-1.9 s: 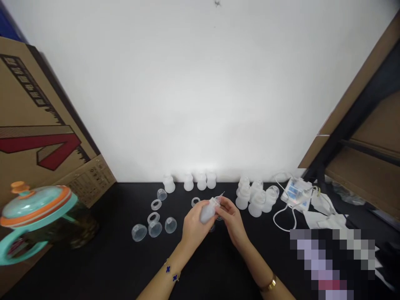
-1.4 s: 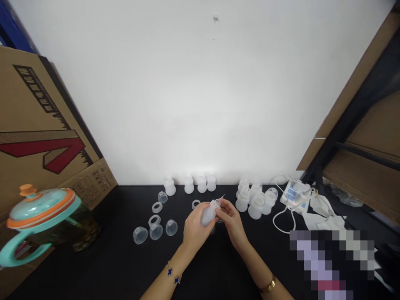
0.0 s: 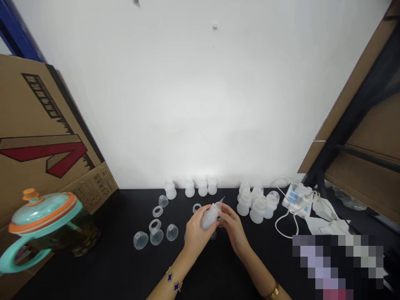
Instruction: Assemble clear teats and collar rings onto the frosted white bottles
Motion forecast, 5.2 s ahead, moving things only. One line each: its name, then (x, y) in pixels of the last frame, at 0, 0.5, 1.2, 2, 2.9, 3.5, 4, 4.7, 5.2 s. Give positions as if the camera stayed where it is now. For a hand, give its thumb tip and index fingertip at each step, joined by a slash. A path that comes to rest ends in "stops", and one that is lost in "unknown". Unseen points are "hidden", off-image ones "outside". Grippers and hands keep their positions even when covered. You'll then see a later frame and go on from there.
frosted white bottle with clear teat: (211, 217) (211, 217) (211, 216) (212, 218) (211, 227) (211, 228) (212, 228) (212, 226) (213, 224)
left hand: (214, 220)/(211, 206) (215, 220)/(212, 207) (217, 221)/(212, 207) (217, 223)/(213, 208) (217, 218)/(215, 210) (217, 218)/(215, 210) (220, 221)/(216, 210) (221, 222)/(215, 209) (222, 224)/(216, 209)

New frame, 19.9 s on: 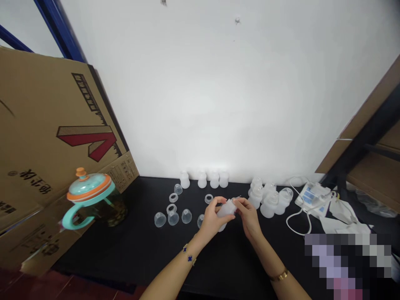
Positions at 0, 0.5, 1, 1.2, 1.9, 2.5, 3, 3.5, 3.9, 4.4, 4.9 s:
frosted white bottle with clear teat: (226, 212) (226, 210) (227, 209) (226, 211) (206, 197) (199, 196) (200, 196) (203, 197) (212, 205) (218, 213) (221, 217)
clear dome cap: (201, 221) (201, 221) (201, 221) (201, 221) (201, 221) (201, 221) (207, 223) (219, 209) (234, 199) (239, 195) (241, 194)
left hand: (235, 217)/(226, 203) (234, 217)/(228, 200) (234, 215)/(227, 199) (235, 217)/(227, 201) (202, 188)/(204, 185) (194, 186)/(199, 185) (195, 186)/(200, 186) (200, 187)/(203, 187) (210, 193)/(215, 193) (221, 199)/(224, 200) (225, 204)/(228, 205)
right hand: (234, 199)/(235, 203) (233, 200)/(235, 204) (235, 199)/(232, 198) (234, 199)/(228, 196) (225, 207)/(224, 198) (204, 234)/(198, 224) (208, 227)/(204, 222) (221, 210)/(224, 204) (239, 196)/(239, 193) (245, 194)/(246, 190) (247, 193)/(247, 190)

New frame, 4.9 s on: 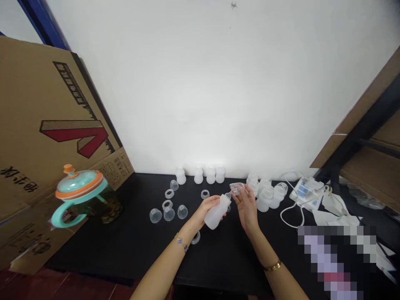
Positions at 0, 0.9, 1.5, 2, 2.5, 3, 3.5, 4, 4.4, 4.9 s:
clear dome cap: (236, 189) (230, 194) stops
right hand: (243, 188)/(243, 185) (237, 191)/(237, 185) (236, 192)/(235, 187) stops

